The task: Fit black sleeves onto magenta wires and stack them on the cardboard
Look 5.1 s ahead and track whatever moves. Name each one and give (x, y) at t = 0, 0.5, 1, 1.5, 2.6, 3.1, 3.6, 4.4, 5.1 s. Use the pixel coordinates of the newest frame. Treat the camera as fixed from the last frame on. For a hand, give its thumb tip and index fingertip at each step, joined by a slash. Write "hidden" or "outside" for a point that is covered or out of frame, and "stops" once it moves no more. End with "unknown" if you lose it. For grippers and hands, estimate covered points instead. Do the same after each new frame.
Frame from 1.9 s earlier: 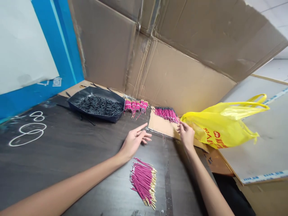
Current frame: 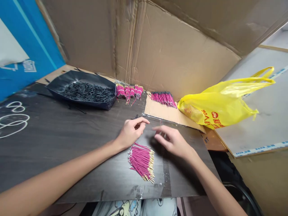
left hand: (146, 123)/(149, 125) (149, 154)/(145, 156) (143, 165)/(142, 168) (145, 160)/(145, 163) (149, 141)/(148, 142) (150, 138)/(148, 139) (153, 138)/(151, 140) (155, 138)/(152, 141) (156, 139)/(154, 143)
right hand: (158, 133)/(154, 128) (157, 147)/(158, 150) (159, 140)/(158, 142) (158, 139)/(157, 141) (159, 156)/(158, 154) (158, 154)/(159, 156) (159, 140)/(160, 143) (160, 135)/(159, 139) (159, 136)/(158, 139)

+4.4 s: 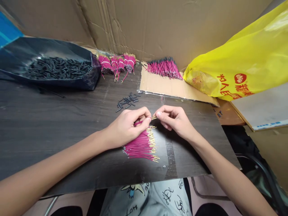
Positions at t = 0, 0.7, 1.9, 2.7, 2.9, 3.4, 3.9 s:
small bunch of gold-tipped magenta wires: (140, 121) (141, 123) (119, 96) (134, 115) (132, 113) stops
small bunch of black sleeves: hidden hidden (143, 96) (151, 107) (149, 109) stops
left hand: (151, 120)/(148, 124) (151, 122)/(150, 126) (127, 94)/(127, 99) (143, 114)/(141, 118) (142, 112)/(140, 117) stops
right hand: (156, 116)/(156, 121) (155, 118)/(155, 121) (146, 101)/(146, 101) (154, 109)/(151, 107) (152, 111)/(148, 110) stops

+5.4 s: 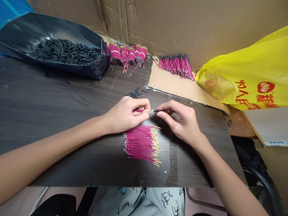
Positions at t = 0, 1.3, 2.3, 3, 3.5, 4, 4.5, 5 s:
left hand: (148, 113)/(145, 118) (151, 111)/(149, 115) (156, 112)/(151, 117) (155, 111)/(150, 117) (155, 112)/(149, 117) (159, 112)/(150, 117) (156, 110)/(150, 113) (156, 109)/(151, 112)
right hand: (158, 115)/(157, 112) (157, 109)/(155, 109) (158, 114)/(158, 111) (160, 110)/(157, 109) (161, 112)/(156, 110) (164, 110)/(157, 109) (161, 107)/(157, 107) (163, 107)/(158, 106)

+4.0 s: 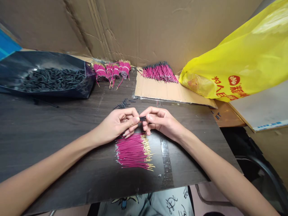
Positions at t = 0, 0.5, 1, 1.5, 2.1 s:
left hand: (143, 120)/(137, 126) (143, 118)/(138, 122) (142, 118)/(139, 121) (143, 124)/(139, 128) (143, 122)/(139, 126)
right hand: (146, 118)/(141, 118) (145, 115)/(143, 115) (146, 115)/(143, 114) (147, 126)/(144, 122) (147, 124)/(144, 121)

